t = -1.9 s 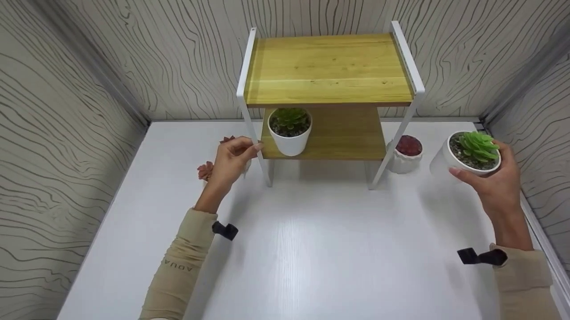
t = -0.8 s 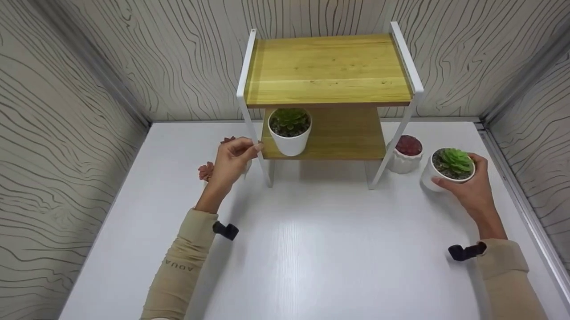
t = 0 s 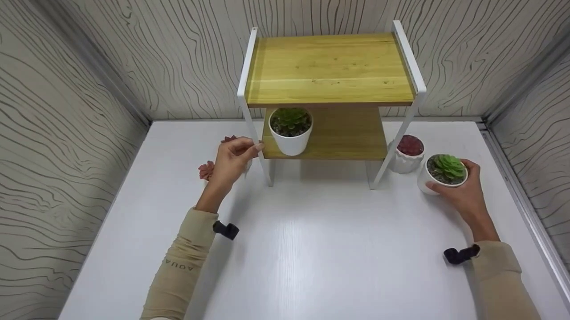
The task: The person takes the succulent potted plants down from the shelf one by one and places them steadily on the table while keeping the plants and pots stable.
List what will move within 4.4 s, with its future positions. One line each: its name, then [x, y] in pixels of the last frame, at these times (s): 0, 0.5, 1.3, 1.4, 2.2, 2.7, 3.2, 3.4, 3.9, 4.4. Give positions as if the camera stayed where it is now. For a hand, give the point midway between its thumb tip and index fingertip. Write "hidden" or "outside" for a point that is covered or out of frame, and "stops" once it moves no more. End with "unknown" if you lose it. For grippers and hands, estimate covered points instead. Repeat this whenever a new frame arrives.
left hand: [269, 155] [269, 155] [268, 155] [269, 155] [269, 155] [268, 153] [266, 152] [268, 152] [276, 157] [289, 157]
right hand: [450, 178] [451, 179] [466, 172] [469, 170] [458, 162] [444, 159] [429, 154] [424, 151] [411, 144] [409, 141]

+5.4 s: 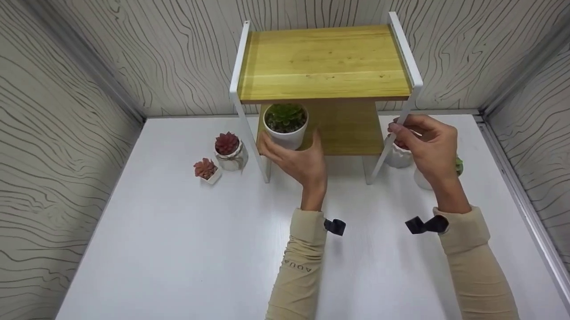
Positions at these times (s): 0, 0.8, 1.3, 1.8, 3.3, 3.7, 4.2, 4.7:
green succulent in white pot: [286, 124] [286, 124] [284, 123] [287, 123] [278, 150] [254, 156] [228, 160] [222, 159]
left hand: [296, 136] [293, 127] [288, 124] [291, 123] [287, 153] [264, 159] [240, 162] [235, 165]

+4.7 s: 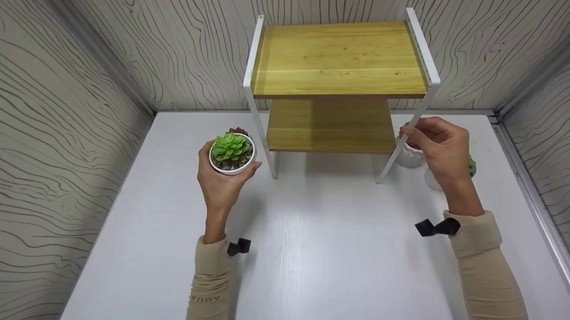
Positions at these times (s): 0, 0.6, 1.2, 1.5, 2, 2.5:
green succulent in white pot: [232, 154] [237, 163] [241, 167] stops
left hand: [245, 160] [249, 170] [253, 174] stops

